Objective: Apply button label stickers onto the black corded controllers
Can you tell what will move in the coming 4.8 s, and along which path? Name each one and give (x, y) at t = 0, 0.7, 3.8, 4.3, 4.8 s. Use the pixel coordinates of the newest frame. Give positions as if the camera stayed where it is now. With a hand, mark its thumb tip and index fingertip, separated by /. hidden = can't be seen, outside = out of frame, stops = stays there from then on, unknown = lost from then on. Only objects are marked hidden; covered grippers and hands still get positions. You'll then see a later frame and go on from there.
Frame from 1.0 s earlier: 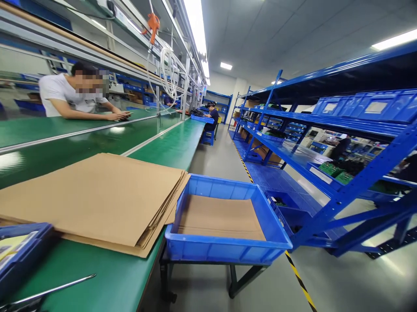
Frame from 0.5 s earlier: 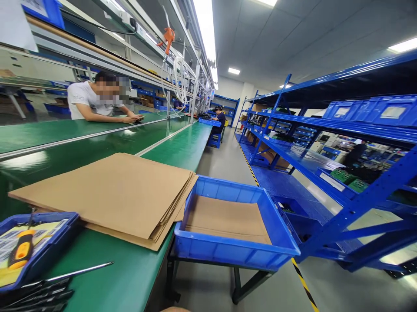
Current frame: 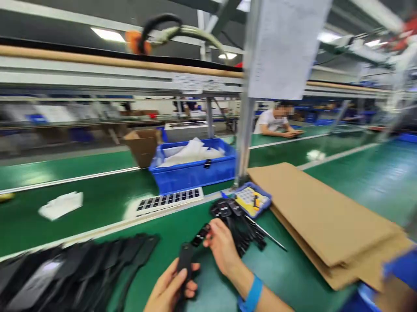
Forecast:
black corded controller: hidden (187, 268) (187, 261) (192, 269) (196, 281)
black button label sticker: (201, 235) (188, 266) (185, 255) (190, 256) hidden
right hand: (210, 225)/(210, 228) (189, 252)/(195, 254) (190, 269)/(184, 250) (195, 266)/(192, 247) (230, 228)/(229, 227)

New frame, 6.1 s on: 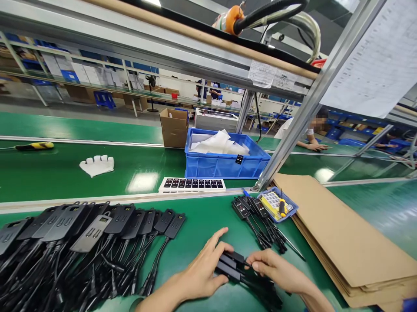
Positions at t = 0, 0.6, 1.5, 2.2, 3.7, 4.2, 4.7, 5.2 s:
black corded controller: (228, 271) (229, 276) (228, 279) (225, 278) outside (383, 310) outside hidden
black corded controller: (228, 261) (229, 266) (228, 270) (229, 270) outside outside outside hidden
black corded controller: (236, 257) (233, 259) (233, 263) (230, 262) outside outside outside hidden
black corded controller: (240, 207) (240, 219) (232, 254) (231, 254) (399, 311) outside outside hidden
black corded controller: (259, 207) (259, 207) (240, 222) (233, 241) (405, 308) outside outside hidden
left hand: (224, 283)/(234, 253) (230, 289)/(241, 247) (227, 294)/(238, 243) (218, 287)/(228, 235) unknown
right hand: (253, 266)/(248, 274) (253, 234)/(252, 237) (264, 238)/(262, 242) (233, 300)/(236, 238) outside/(407, 310) (378, 307)/(399, 298) outside (263, 228)/(263, 227)

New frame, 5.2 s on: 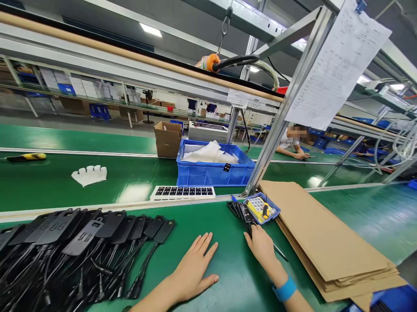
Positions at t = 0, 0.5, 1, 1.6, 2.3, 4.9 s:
bunch of black corded controllers: (244, 214) (226, 246) (218, 270) (218, 267) (219, 269) hidden
left hand: (217, 278)/(220, 245) (222, 273)/(212, 227) (223, 297)/(222, 256) (215, 281)/(220, 245) (216, 271)/(218, 237) unknown
right hand: (249, 231)/(250, 230) (247, 257)/(243, 261) (237, 279)/(233, 265) (232, 258)/(223, 255) (237, 290)/(238, 293) unknown

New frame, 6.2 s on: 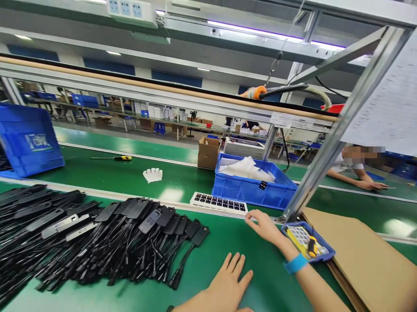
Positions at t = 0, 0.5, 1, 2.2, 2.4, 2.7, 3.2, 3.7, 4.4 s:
sheet of button label stickers: (220, 204) (216, 203) (226, 304) outside outside outside outside outside outside
left hand: outside/(254, 273) (250, 286)/(256, 275) (242, 262)/(243, 273) outside outside outside outside outside outside
right hand: (245, 219)/(243, 220) (235, 206)/(235, 211) outside outside outside outside outside outside outside

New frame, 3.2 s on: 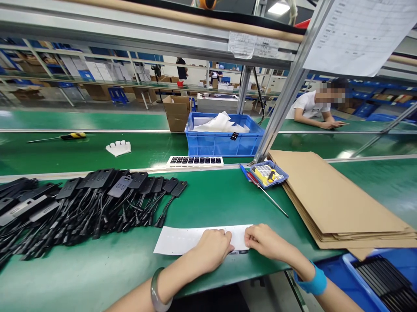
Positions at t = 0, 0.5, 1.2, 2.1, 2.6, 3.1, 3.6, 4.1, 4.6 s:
left hand: (232, 246)/(227, 242) (233, 241)/(228, 242) (207, 247)/(208, 248) (197, 249)/(196, 255) (184, 250)/(185, 257) (171, 258)/(172, 267) (169, 261)/(170, 265) (160, 263)/(165, 270) (176, 250)/(181, 252)
right hand: (251, 241)/(248, 248) (244, 242)/(242, 244) (237, 238)/(237, 246) (208, 249)/(206, 255) (209, 247)/(208, 254) (206, 250)/(208, 254) (207, 251)/(207, 255) (207, 250)/(206, 255) (206, 247)/(206, 252)

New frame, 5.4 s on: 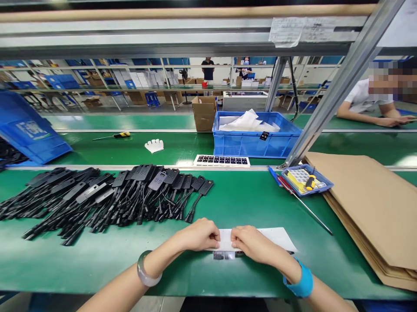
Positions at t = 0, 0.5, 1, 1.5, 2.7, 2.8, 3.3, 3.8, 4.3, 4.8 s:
sheet of button label stickers: (241, 241) (235, 241) (228, 237) (234, 236) (227, 161) stops
black button label sticker: hidden hidden hidden hidden hidden (294, 207) (249, 185) (237, 206) stops
black corded controller: hidden hidden hidden hidden hidden hidden (225, 197) (235, 208) stops
left hand: (216, 247)/(217, 249) (204, 245)/(205, 246) (201, 240)/(199, 240) (194, 239)/(195, 236) (212, 180)/(207, 170) (212, 186)/(209, 179) (233, 199)/(228, 200) (240, 219)/(238, 204) stops
right hand: (235, 242)/(235, 248) (245, 247)/(246, 247) (260, 236)/(261, 240) (280, 230)/(280, 234) unknown

